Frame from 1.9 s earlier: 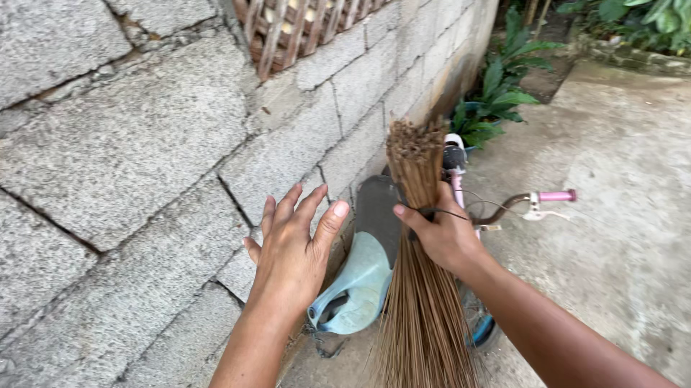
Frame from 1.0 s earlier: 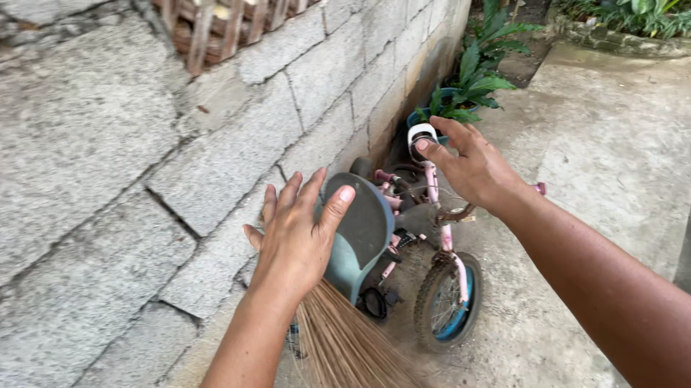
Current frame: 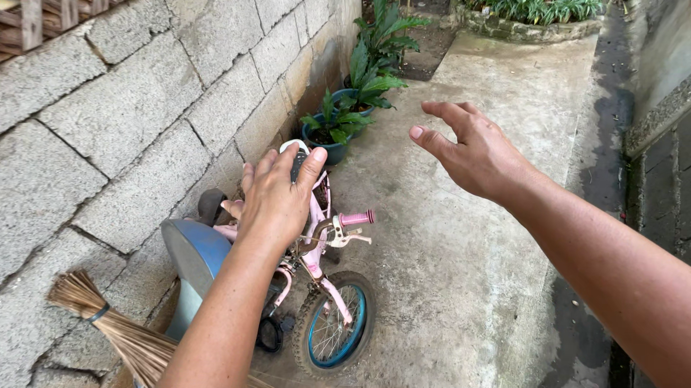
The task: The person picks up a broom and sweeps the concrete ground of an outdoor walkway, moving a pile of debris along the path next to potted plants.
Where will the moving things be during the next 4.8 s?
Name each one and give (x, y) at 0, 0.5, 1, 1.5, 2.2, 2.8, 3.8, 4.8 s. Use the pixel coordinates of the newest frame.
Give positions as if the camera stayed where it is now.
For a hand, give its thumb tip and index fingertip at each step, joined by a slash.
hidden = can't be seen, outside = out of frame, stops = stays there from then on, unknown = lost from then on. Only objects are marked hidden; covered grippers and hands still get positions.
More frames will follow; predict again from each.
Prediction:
pink child's bicycle: (317, 232) (317, 232) (317, 232) (317, 232) (317, 232) (317, 232) (312, 214) (316, 212)
left hand: (321, 155)/(293, 146) (315, 99)/(290, 101) (305, 69)/(280, 80) (277, 85)/(253, 105) (247, 126)/(230, 151) (252, 157)/(236, 183) (329, 201)/(314, 219) (354, 205)/(361, 215)
right hand: (413, 131)/(428, 106) (381, 79)/(392, 64) (346, 49)/(350, 36) (310, 53)/(303, 43) (268, 100)/(255, 88) (267, 144)/(240, 137) (300, 182)/(275, 186) (312, 179)/(294, 182)

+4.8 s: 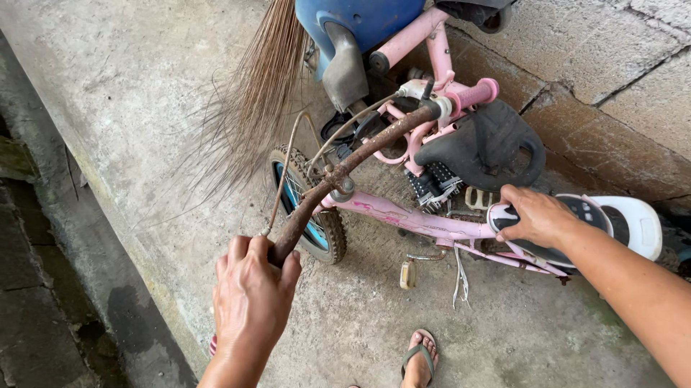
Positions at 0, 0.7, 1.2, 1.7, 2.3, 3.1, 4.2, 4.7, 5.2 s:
pink child's bicycle: (426, 224) (446, 229) (403, 242) (297, 182) (184, 69) outside outside outside outside
left hand: (298, 258)/(274, 260) (311, 278)/(284, 289) (233, 250)/(211, 269) (73, 142)/(66, 168) outside outside outside outside outside
right hand: (498, 240)/(505, 205) (522, 261)/(518, 227) (456, 270)/(462, 238) (323, 196)/(341, 169) (172, 53)/(199, 35) outside outside outside outside

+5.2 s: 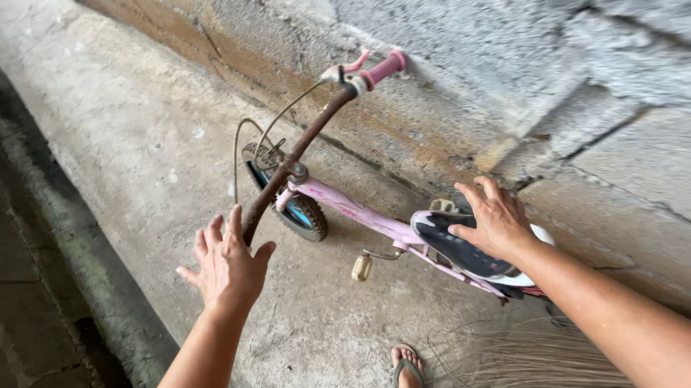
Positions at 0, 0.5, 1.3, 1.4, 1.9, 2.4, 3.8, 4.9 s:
brown stick broom: (551, 356) (551, 356) (551, 356) (551, 356) (557, 315) (555, 339) outside outside
left hand: (276, 247)/(234, 204) (449, 144)/(415, 68) outside outside outside outside unknown
right hand: (453, 233)/(461, 183) (582, 208)/(616, 164) outside outside outside outside outside unknown

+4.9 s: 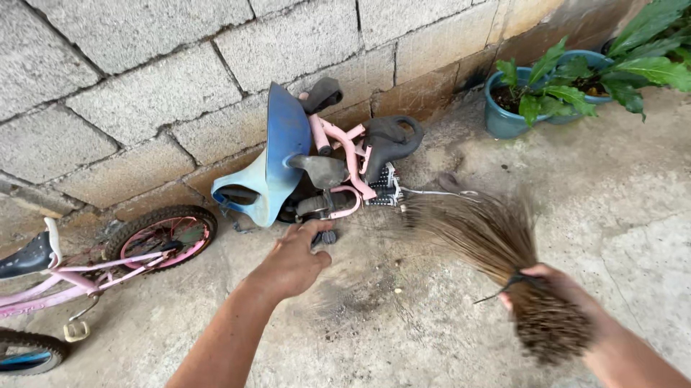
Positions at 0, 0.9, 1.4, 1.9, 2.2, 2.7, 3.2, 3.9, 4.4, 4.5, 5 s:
brown stick broom: (502, 259) (567, 261) (531, 287) (582, 272) (503, 311) outside outside outside outside outside outside
left hand: (327, 257)/(327, 224) (394, 179)/(363, 157) (409, 203)/(383, 180) (399, 208)/(373, 178) (354, 217)/(336, 172) (283, 247)/(283, 190) (280, 265)/(289, 206) (126, 296)/(170, 239) (130, 362)/(177, 301) (144, 373)/(190, 309) outside/(237, 348)
right hand: (525, 268)/(510, 285) (558, 283)/(551, 288) (537, 308)/(527, 317) (578, 263)/(567, 277) (556, 253)/(526, 260) (506, 293)/(467, 304) (463, 361)/(428, 364) outside outside outside outside

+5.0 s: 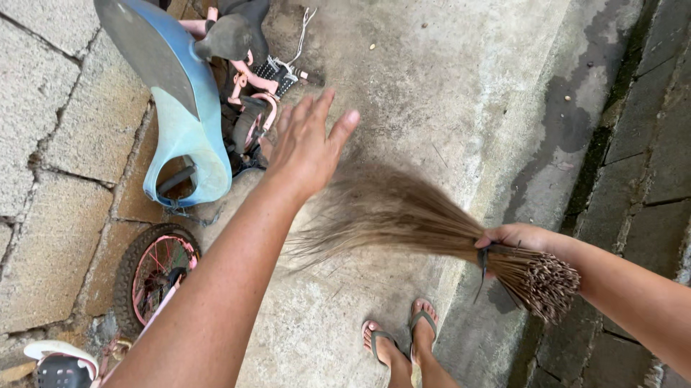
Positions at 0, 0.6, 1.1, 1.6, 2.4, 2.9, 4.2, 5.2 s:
brown stick broom: (448, 235) (505, 257) (542, 178) (529, 280) (484, 218) (445, 167) (353, 71) (431, 37)
left hand: (356, 115)/(327, 90) (398, 101)/(368, 80) (423, 102)/(391, 78) (458, 80)/(426, 55) (431, 39)/(394, 10) (346, 25)/(316, 3) outside outside
right hand: (475, 244)/(475, 255) (543, 266)/(532, 271) (564, 209)/(567, 198) (585, 297)/(580, 306) (504, 249)/(489, 225) (465, 186)/(468, 186) (370, 73)/(366, 89) (444, 49)/(451, 59)

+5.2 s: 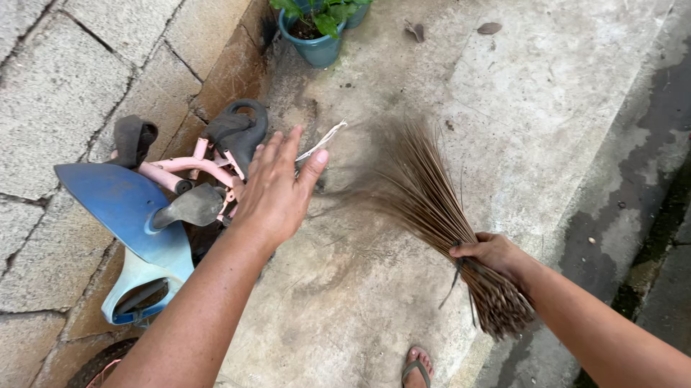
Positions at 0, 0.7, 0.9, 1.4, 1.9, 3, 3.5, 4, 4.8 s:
brown stick broom: (443, 221) (506, 262) (526, 222) (475, 251) (481, 251) (434, 242) (483, 245) (525, 211) (600, 203)
left hand: (325, 154)/(295, 127) (351, 160)/(319, 125) (353, 161)/(321, 128) (384, 150)/(353, 107) (356, 169)/(337, 121) (361, 153)/(339, 103) (389, 118)/(358, 82) (427, 98)/(391, 66) (485, 108)/(453, 80)
right hand: (454, 252)/(465, 248) (538, 293)/(547, 307) (548, 256)/(559, 257) (493, 263)/(482, 286) (504, 274)/(493, 285) (444, 271)/(452, 270) (514, 258)/(511, 279) (547, 230)/(553, 231) (618, 225)/(619, 226)

